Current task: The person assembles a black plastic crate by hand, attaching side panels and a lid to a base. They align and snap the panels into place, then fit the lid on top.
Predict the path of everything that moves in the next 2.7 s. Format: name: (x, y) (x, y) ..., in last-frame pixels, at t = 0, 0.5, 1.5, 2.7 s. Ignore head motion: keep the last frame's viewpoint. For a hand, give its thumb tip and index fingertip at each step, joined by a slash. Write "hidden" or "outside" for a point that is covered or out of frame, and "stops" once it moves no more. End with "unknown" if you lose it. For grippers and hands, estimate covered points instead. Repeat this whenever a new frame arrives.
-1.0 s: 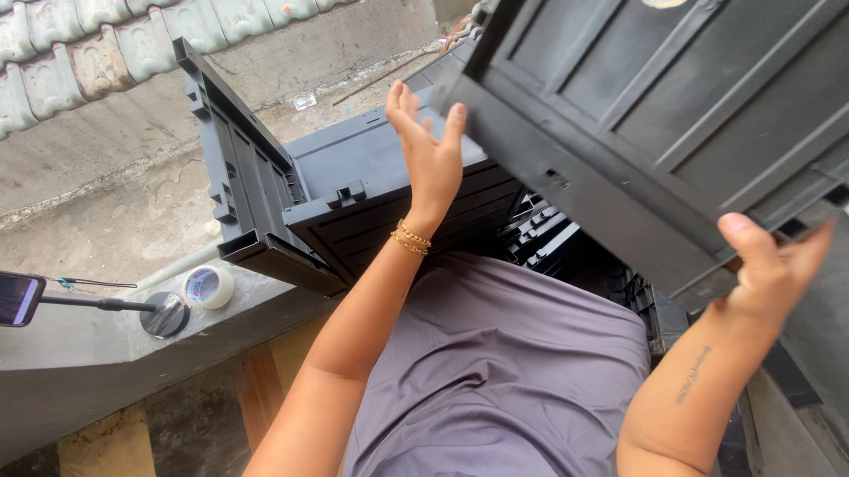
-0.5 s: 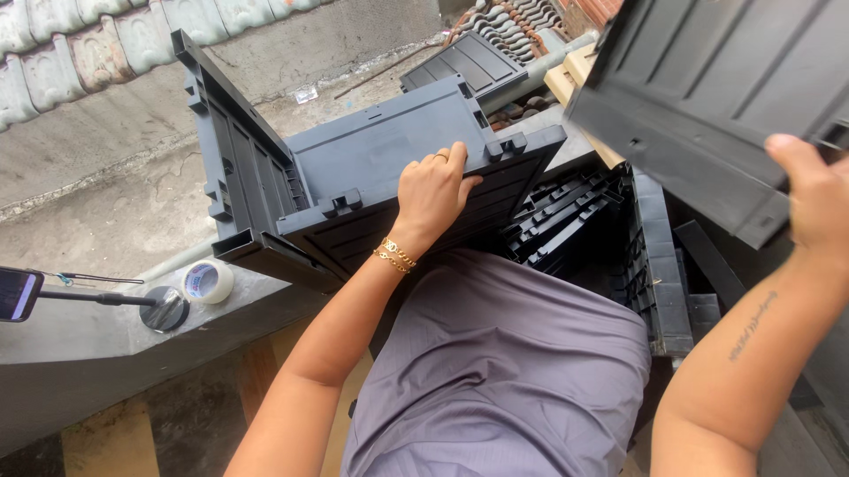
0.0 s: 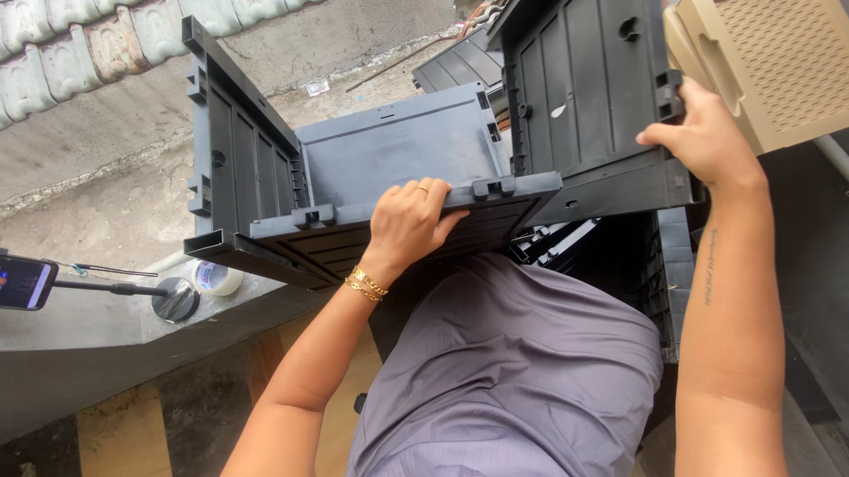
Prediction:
black ribbed crate side panel: (590, 99) (547, 113) (533, 102) (522, 108)
black crate back panel with two clips: (405, 236) (403, 235) (405, 244) (407, 255)
left hand: (468, 213)/(445, 196) (465, 213)/(444, 195) (473, 226)/(450, 213) (481, 235)/(459, 208)
right hand: (644, 138)/(656, 94) (578, 138)/(602, 90) (554, 102)/(578, 56) (547, 95)/(572, 111)

